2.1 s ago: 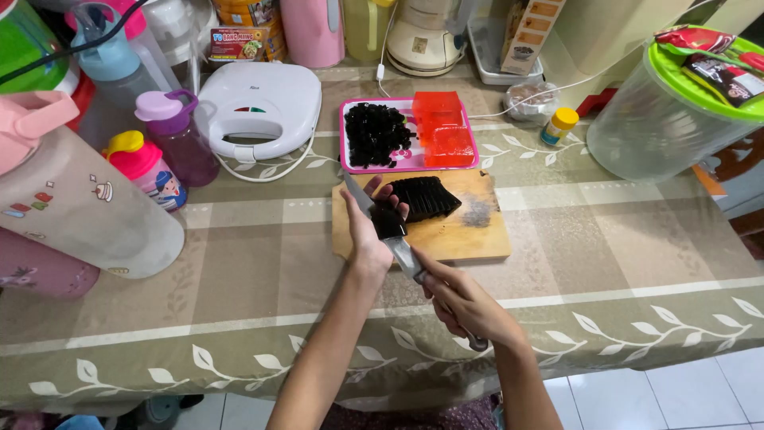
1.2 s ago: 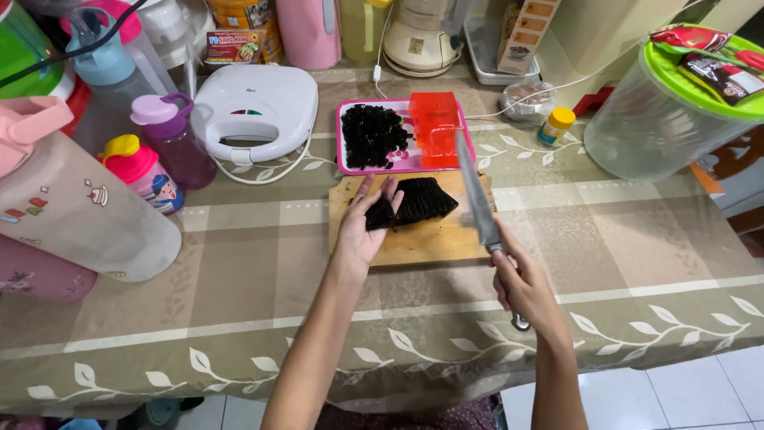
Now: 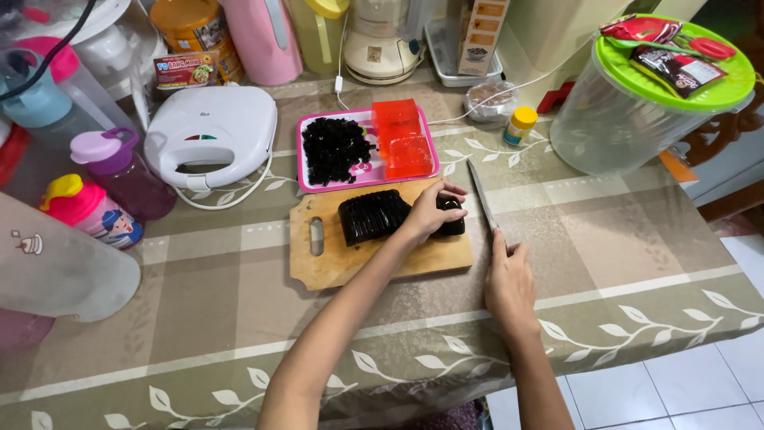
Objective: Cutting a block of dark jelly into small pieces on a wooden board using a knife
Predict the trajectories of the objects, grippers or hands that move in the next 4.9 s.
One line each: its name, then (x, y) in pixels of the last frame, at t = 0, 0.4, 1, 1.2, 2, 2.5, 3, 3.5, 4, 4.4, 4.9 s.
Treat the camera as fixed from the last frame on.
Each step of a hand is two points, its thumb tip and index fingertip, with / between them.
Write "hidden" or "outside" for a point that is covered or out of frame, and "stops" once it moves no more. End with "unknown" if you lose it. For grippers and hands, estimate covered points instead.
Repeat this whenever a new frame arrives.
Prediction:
kitchen knife: (495, 234) (486, 242) (469, 251) (457, 253) (424, 271) stops
large sliced block of dark jelly: (372, 216) (372, 216) (372, 216) (372, 216) (377, 214) (364, 219) (350, 215) (344, 215) (350, 212) (360, 201) (412, 198)
small piece of dark jelly: (449, 217) (412, 252) (408, 256) (406, 257) (373, 259) stops
left hand: (468, 214)/(465, 190) (422, 256)/(433, 244) (415, 252)/(410, 244) (416, 262)/(418, 239) (354, 212)/(347, 209) (342, 209)/(346, 206) (322, 203)/(342, 207) (327, 202)/(337, 204) (354, 194)/(349, 195) (373, 195)/(364, 192) (411, 182)/(402, 174)
right hand: (499, 268)/(498, 233) (498, 265)/(492, 232) (493, 263)/(488, 234) (484, 254)/(482, 228) (402, 188)/(409, 196) (361, 193)/(384, 190) (340, 236)/(357, 191) (341, 234)/(359, 196) (350, 233)/(362, 196) (365, 223)/(369, 190) (403, 205)/(409, 175)

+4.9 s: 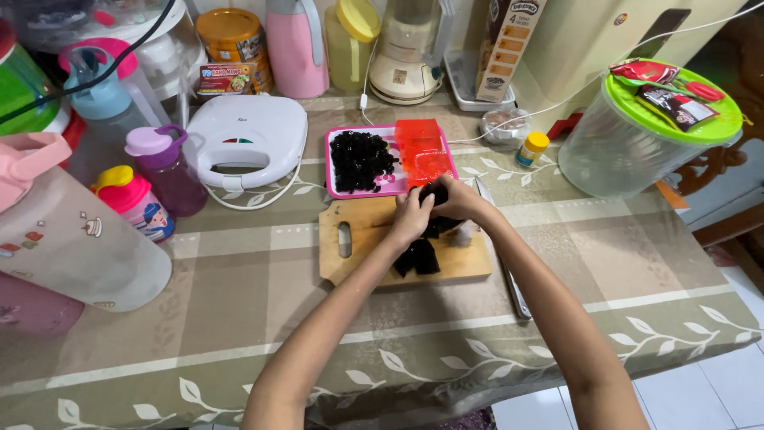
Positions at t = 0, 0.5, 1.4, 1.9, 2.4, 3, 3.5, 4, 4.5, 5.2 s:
large sliced block of dark jelly: (437, 208) (453, 214) (446, 213) (443, 214) (445, 212) (442, 214) (437, 215) stops
small piece of dark jelly: (406, 260) (406, 260) (406, 260) (406, 260) (406, 260) (406, 260) (407, 263) (408, 257) (409, 255) (382, 239)
left hand: (433, 194)/(422, 187) (448, 203)/(442, 184) (429, 206)/(433, 190) (422, 209)/(427, 193) (429, 223)/(417, 200) (422, 221)/(412, 205) (421, 251)/(403, 232) (421, 270)/(410, 240) (422, 265)/(419, 246) (388, 228)/(380, 221)
right hand: (425, 214)/(430, 187) (455, 200)/(454, 183) (457, 196)/(449, 183) (458, 201)/(452, 189) (480, 236)/(470, 207) (490, 213)/(479, 203) (444, 196)/(439, 188) (446, 201)/(444, 193) (444, 227)/(441, 219) (415, 267)/(416, 251)

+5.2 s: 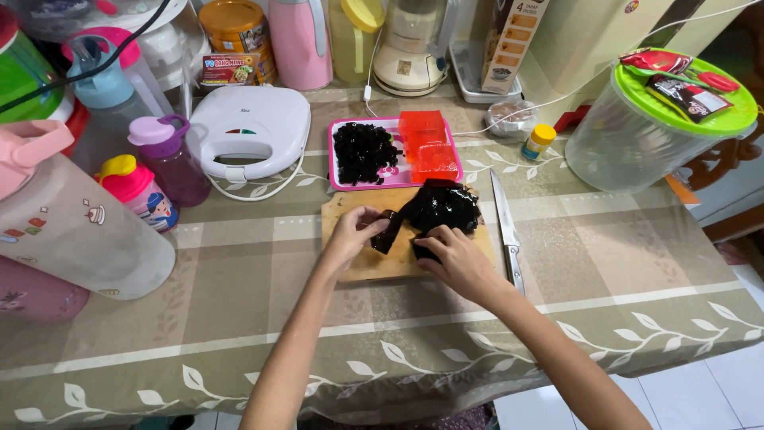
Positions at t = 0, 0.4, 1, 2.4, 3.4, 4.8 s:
kitchen knife: (510, 238) (510, 238) (510, 238) (499, 232) (534, 228) (426, 249)
small piece of dark jelly: (386, 232) (365, 219) (369, 220) (384, 218) (381, 235) (384, 239)
small piece of dark jelly: (425, 248) (418, 245) (431, 215) hidden hidden hidden
left hand: (391, 220)/(384, 214) (367, 208)/(362, 205) (375, 220)/(368, 200) (392, 216)/(394, 210) (381, 244)/(375, 221) (392, 234)/(377, 221)
right hand: (418, 260)/(420, 244) (415, 254)/(408, 232) (421, 218)/(415, 199) (499, 262)/(508, 244) (547, 271)/(550, 231) (453, 295)/(445, 258)

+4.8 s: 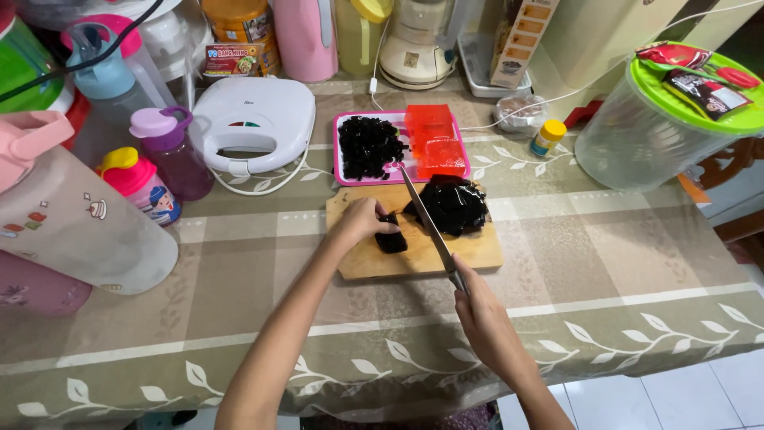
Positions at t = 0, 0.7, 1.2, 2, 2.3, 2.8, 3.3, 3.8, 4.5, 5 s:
kitchen knife: (444, 254) (458, 259) (444, 261) (435, 256) (431, 254) (435, 262) (434, 265) (423, 258) (428, 267) (422, 265)
small piece of dark jelly: (389, 235) (387, 222) stops
left hand: (399, 232)/(383, 218) (391, 218)/(387, 213) (379, 219)/(367, 204) (387, 241)/(389, 227) (384, 243)/(389, 229) (383, 243)/(387, 224) (384, 243)/(386, 230) (384, 243)/(386, 229) (381, 249)/(383, 236) (378, 249)/(381, 235)
right hand: (461, 296)/(454, 258) (471, 293)/(462, 255) (462, 290)/(450, 260) (457, 288)/(441, 256) (453, 285)/(438, 252) (461, 295)/(445, 262) (456, 299)/(442, 264) (445, 290)/(431, 257) (452, 303)/(438, 268) (443, 296)/(430, 262)

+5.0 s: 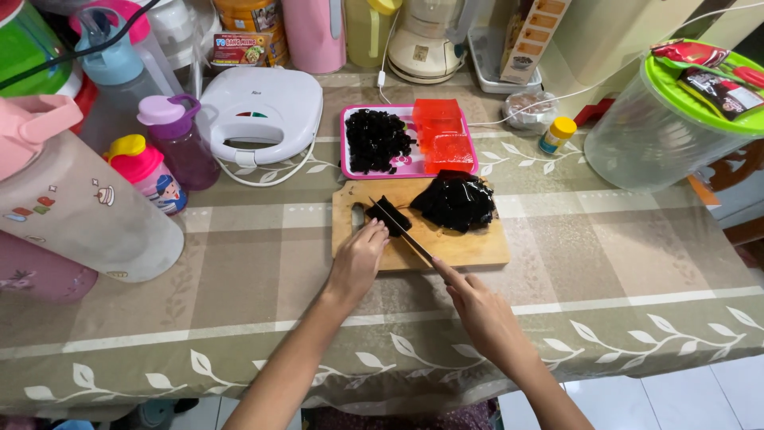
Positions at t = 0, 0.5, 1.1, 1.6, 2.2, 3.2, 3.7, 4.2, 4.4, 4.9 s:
kitchen knife: (430, 259) (431, 265) (428, 262) (488, 232) (470, 192) (471, 198) (467, 202) (464, 209) (462, 212) (458, 239)
left hand: (384, 243)/(388, 230) (382, 244)/(387, 231) (386, 241)/(386, 235) (389, 239)/(399, 205) (385, 240)/(390, 217) (395, 235)/(392, 217) (401, 210)/(393, 200) (393, 219)/(372, 197) (392, 221)/(369, 197) (397, 221)/(393, 206)
right hand: (449, 292)/(437, 258) (454, 303)/(441, 268) (452, 297)/(436, 266) (512, 265)/(498, 233) (484, 209)/(475, 181) (484, 214)/(475, 186) (482, 217)/(472, 190) (477, 222)/(467, 195) (476, 226)/(465, 200) (470, 260)/(457, 232)

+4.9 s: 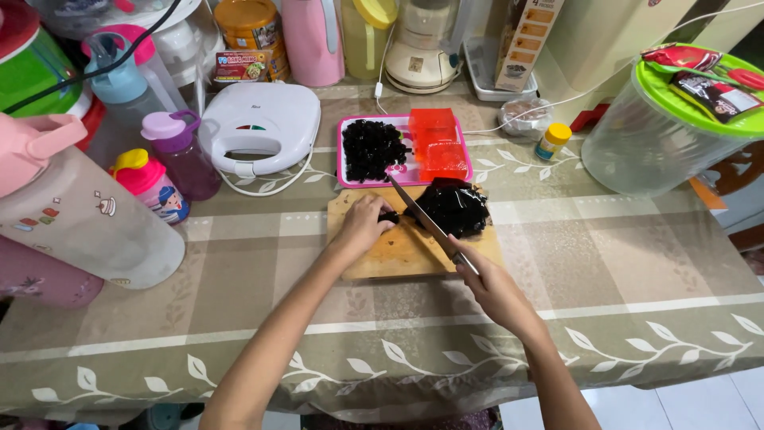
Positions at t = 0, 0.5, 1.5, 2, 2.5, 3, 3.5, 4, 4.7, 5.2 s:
kitchen knife: (448, 245) (441, 252) (436, 254) (436, 252) (435, 256) (435, 259) (428, 254) (431, 260) (422, 258) (424, 260)
right hand: (459, 266)/(447, 238) (456, 274)/(442, 248) (452, 282)/(439, 256) (451, 281)/(440, 256) (454, 287)/(440, 256) (451, 286)/(438, 257) (446, 283)/(430, 254) (448, 293)/(435, 258) (441, 284)/(429, 254) (444, 292)/(430, 260)

